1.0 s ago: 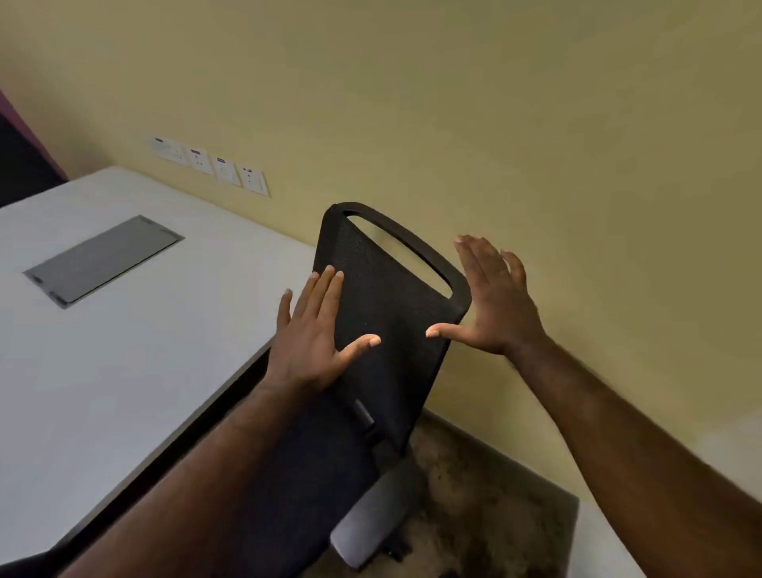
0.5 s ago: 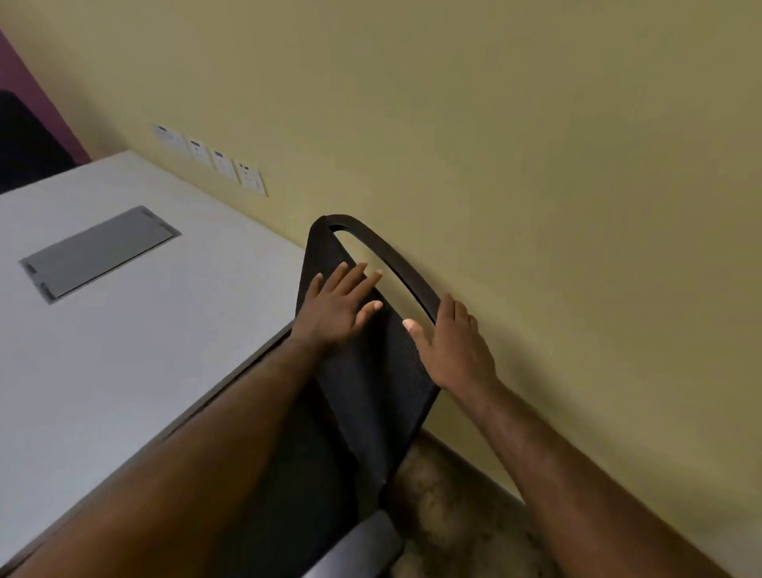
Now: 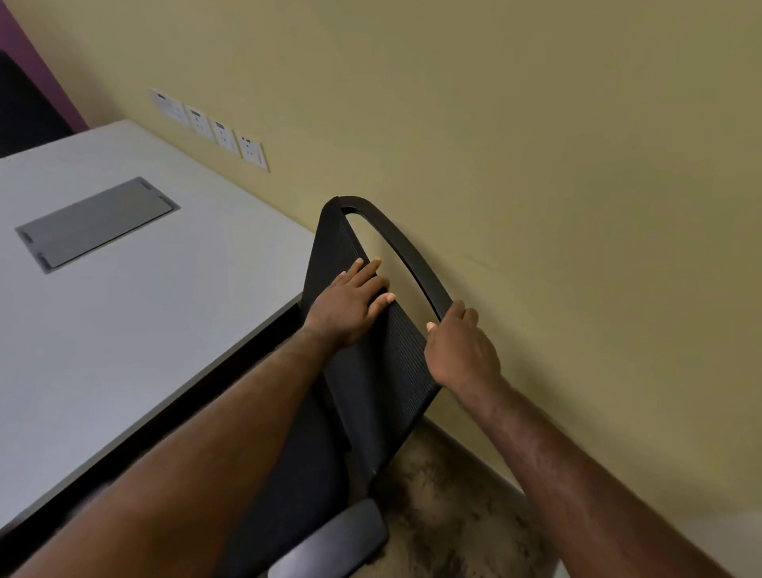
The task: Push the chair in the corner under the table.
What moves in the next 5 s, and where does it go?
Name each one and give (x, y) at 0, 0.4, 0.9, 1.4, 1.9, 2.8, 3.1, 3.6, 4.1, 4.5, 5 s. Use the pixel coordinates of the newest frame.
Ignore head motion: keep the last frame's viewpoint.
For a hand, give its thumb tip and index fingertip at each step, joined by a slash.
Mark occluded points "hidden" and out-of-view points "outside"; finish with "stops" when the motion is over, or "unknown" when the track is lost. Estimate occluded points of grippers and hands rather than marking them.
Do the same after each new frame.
black office chair: (363, 387) (359, 419) (342, 495) (292, 571) (268, 545) (253, 497) (257, 455) (257, 424) (251, 415) stops
left hand: (390, 294)/(387, 292) (394, 323)/(392, 315) (404, 386)/(411, 362) (413, 496)/(402, 417) outside/(365, 568) (347, 522)/(298, 537) (328, 469)/(290, 480) (301, 431)/(260, 453) (275, 428)/(228, 454) (273, 434)/(228, 458) (271, 442)/(228, 465)
right hand: (431, 331)/(455, 309) (430, 365)/(461, 343) (409, 446)/(471, 409) (491, 448)/(467, 371) (437, 457)/(449, 455) (384, 413)/(393, 402) (366, 380)/(379, 374) (349, 358)/(355, 352) (332, 357)/(338, 352) (326, 358)/(335, 351) (326, 365)/(333, 355)

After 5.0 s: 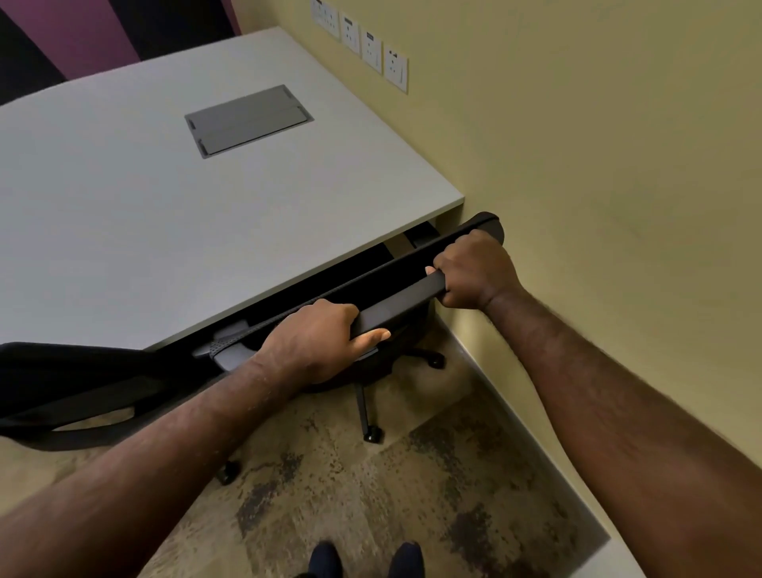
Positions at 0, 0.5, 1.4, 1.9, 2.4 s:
black office chair: (367, 312) (366, 299) (338, 276) (329, 260) (329, 259)
left hand: (388, 331)/(349, 339) (395, 307)/(355, 316) (354, 263)/(317, 270) (346, 242)/(310, 250) (346, 240)/(309, 248)
right hand: (440, 286)/(449, 279) (437, 262)/(443, 258) (406, 234)/(410, 227) (399, 222)/(402, 213) (400, 221)/(402, 213)

